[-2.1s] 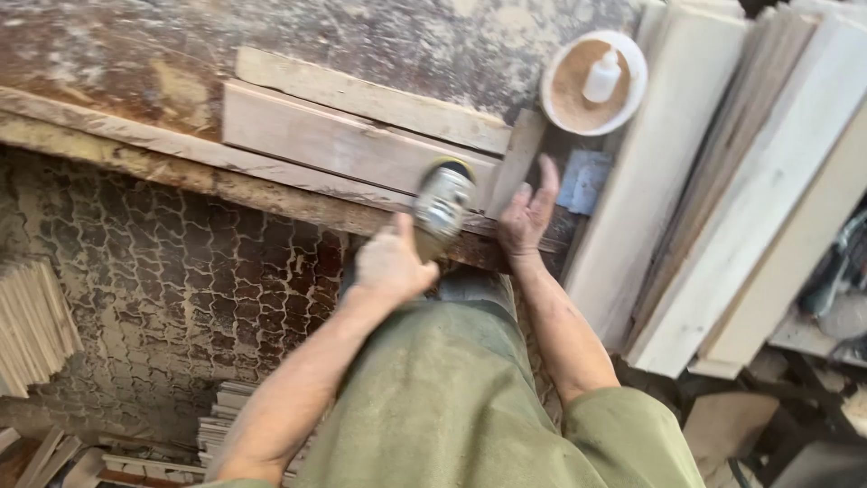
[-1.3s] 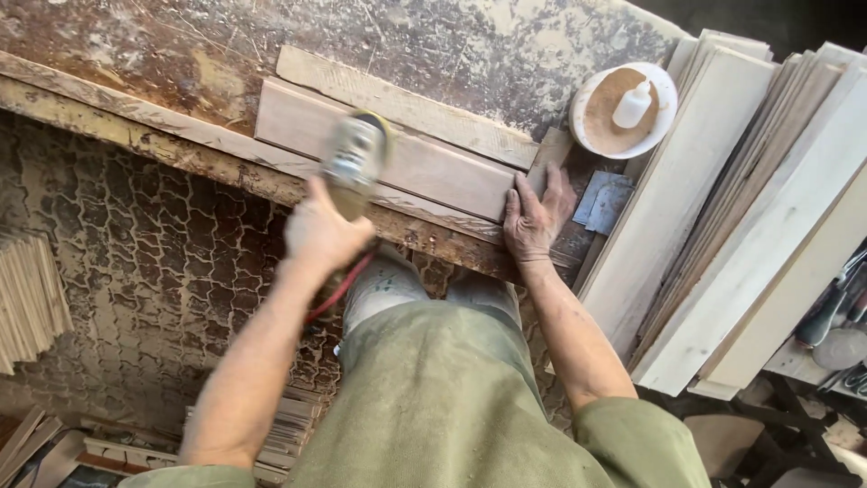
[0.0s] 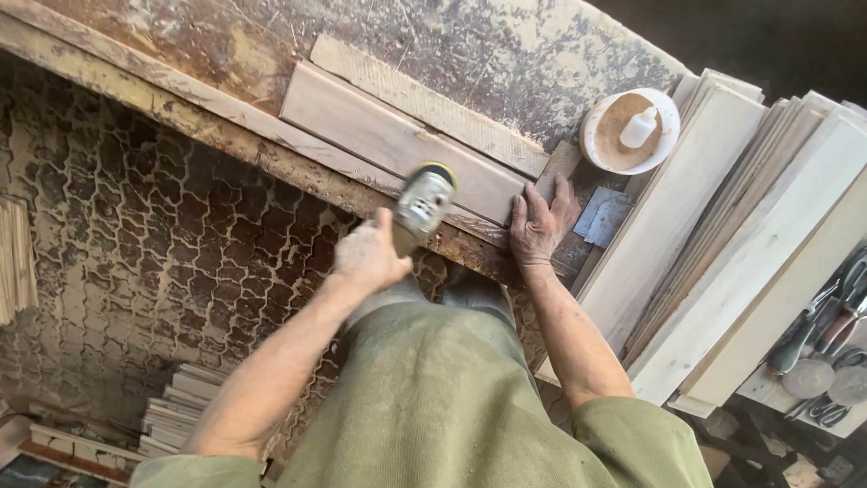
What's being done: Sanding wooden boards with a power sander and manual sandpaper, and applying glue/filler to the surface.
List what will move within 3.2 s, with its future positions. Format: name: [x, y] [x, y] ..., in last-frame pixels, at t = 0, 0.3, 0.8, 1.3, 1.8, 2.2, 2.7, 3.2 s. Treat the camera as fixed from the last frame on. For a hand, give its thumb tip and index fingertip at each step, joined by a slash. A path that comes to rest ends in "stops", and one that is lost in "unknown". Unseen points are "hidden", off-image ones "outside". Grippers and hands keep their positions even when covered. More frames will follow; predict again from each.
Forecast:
power sander with yellow disc: [412, 224] [366, 182] [354, 191] [206, 295] [175, 328] [82, 269] [51, 258] [42, 242]
pale pinkish wooden board: [404, 146] [404, 146] [404, 146] [376, 147] [343, 162] [378, 168] [396, 187] [256, 69]
left hand: [408, 259]/[380, 220] [375, 224]/[340, 190] [361, 229]/[328, 197] [205, 304]/[191, 277] [186, 339]/[173, 318] [83, 278]/[89, 250] [63, 265]/[50, 252] [48, 245]/[50, 234]
right hand: [514, 197]/[525, 187] [523, 191]/[525, 179] [482, 191]/[489, 171] [416, 174]/[429, 132] [277, 118]/[300, 84] [335, 102]/[361, 95] [451, 210]/[434, 154] [299, 72]/[321, 79]

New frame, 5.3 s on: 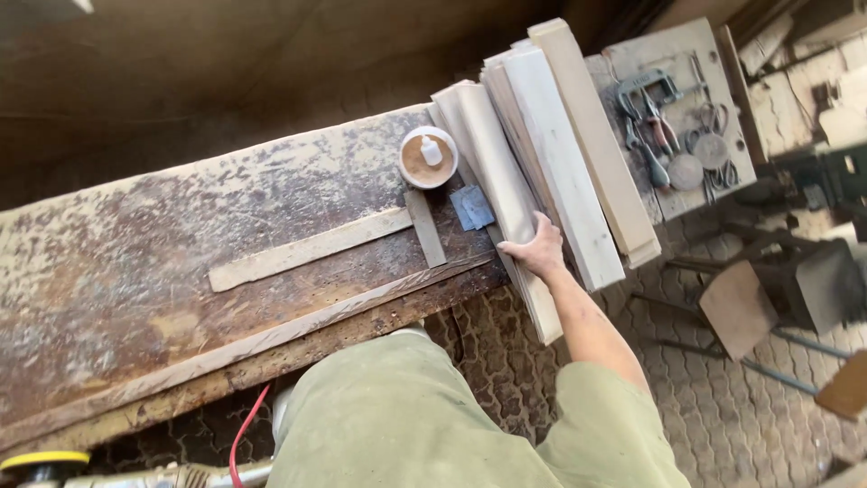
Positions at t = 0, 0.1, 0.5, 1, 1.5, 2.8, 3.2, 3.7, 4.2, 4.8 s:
power sander with yellow disc: hidden [127, 485] outside outside outside [402, 291] [316, 327] [204, 373] [406, 308] [170, 401]
long cream wooden board: [504, 203] [521, 210] [331, 276] [269, 289] [282, 282] [289, 298] stops
right hand: [500, 249]/[534, 213] [517, 246]/[539, 218] [416, 328]/[405, 279] [318, 314]/[297, 280] [372, 312]/[361, 284] [452, 275]/[450, 262] [440, 256]/[459, 241] [421, 254]/[450, 240] stops

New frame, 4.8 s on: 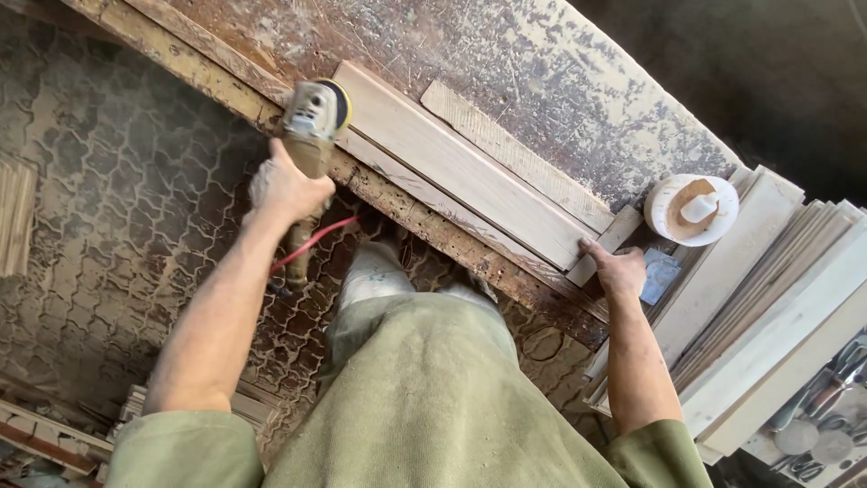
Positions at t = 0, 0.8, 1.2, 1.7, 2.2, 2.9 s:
power sander with yellow disc: [308, 149] [331, 173] [514, 268] [414, 213] [344, 173] [356, 142]
left hand: [326, 181]/[289, 153] [341, 206]/[311, 181] [493, 293]/[488, 252] [403, 250]/[383, 212] [353, 211]/[322, 178] [369, 178]/[337, 146]
right hand: [581, 245]/[610, 259] [581, 238]/[613, 254] [581, 228]/[613, 246] [586, 236]/[614, 252] [580, 239]/[613, 254] [553, 211]/[581, 193]

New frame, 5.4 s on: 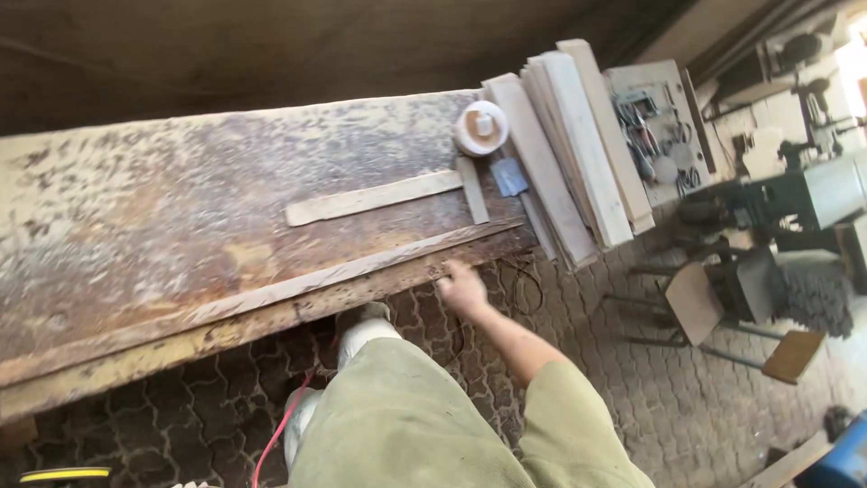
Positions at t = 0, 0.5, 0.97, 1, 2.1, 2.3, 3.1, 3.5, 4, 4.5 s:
power sander with yellow disc: hidden hidden [288, 366] [288, 366] [208, 413] [209, 377] [385, 261] [464, 243] [351, 273] [478, 235]
wooden board with reddish knots: [542, 169] [532, 127] [554, 130] [555, 132] [338, 240] [349, 241] [357, 246] stops
right hand: [438, 280]/[437, 265] [522, 177]/[542, 147] [561, 167]/[560, 164] [565, 168]/[565, 168] [354, 259]/[342, 229] [394, 243]/[378, 222] [483, 231]/[478, 221] [497, 220]/[496, 214] [473, 218]/[487, 217] [480, 204]/[485, 212]

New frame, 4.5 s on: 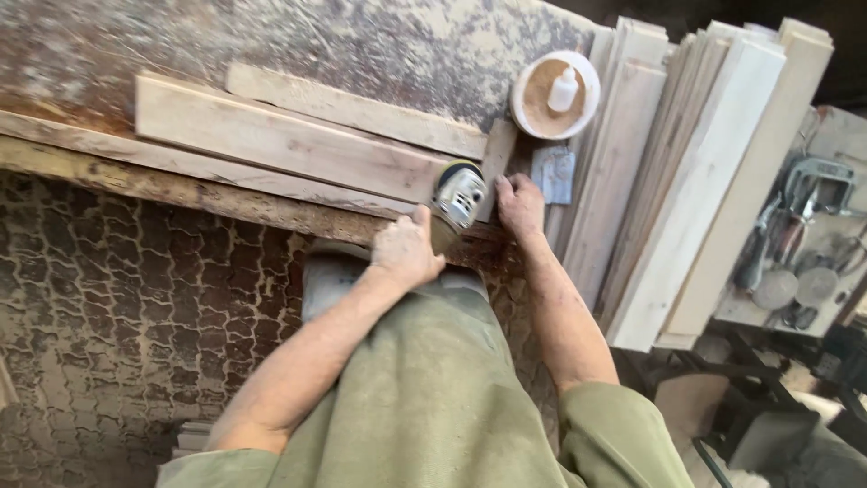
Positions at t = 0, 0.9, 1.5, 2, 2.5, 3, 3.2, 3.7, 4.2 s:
power sander with yellow disc: [447, 224] [266, 180] [404, 221] [331, 211] [213, 174] [421, 238] [356, 226] [137, 200] [398, 236]
left hand: [439, 256]/[414, 220] [286, 220]/[239, 191] [410, 259]/[382, 231] [338, 248]/[304, 217] [242, 210]/[190, 184] [404, 270]/[392, 237] [349, 266]/[328, 235] [171, 219]/[129, 206] [387, 269]/[370, 233]
right hand: [496, 179]/[502, 190] [475, 170]/[507, 187] [476, 166]/[505, 179] [464, 179]/[505, 188] [466, 171]/[507, 180] [461, 171]/[504, 181] [475, 169]/[510, 181] [476, 167]/[513, 179] [462, 168]/[510, 175]

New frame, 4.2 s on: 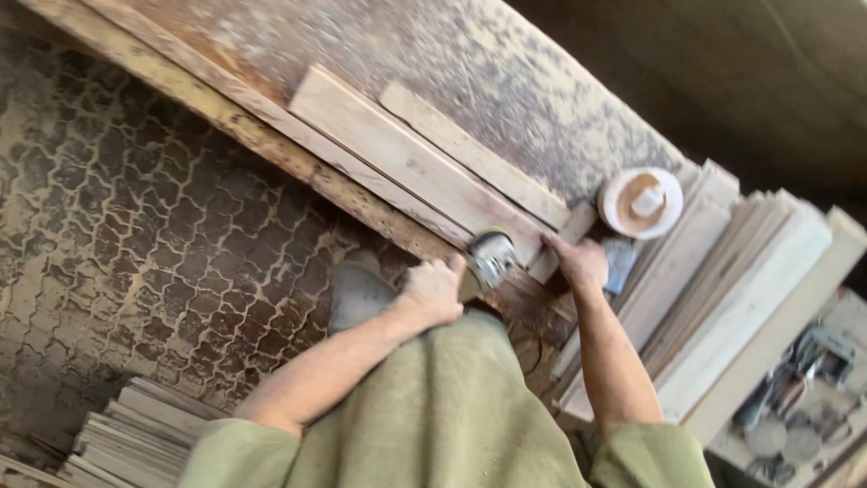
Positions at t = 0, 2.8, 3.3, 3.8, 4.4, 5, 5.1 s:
power sander with yellow disc: [474, 274] hidden hidden [271, 129] [230, 73] [139, 131] [133, 141]
brownish grooved wooden board: [664, 291] [664, 291] [664, 291] [710, 242] [753, 253] [439, 93] [444, 91]
right hand: [544, 237]/[574, 257] [382, 180]/[399, 175] [601, 271]/[637, 282] [645, 298]/[700, 301] [658, 338]/[678, 321] [481, 160]/[481, 134] [471, 150]/[472, 125]

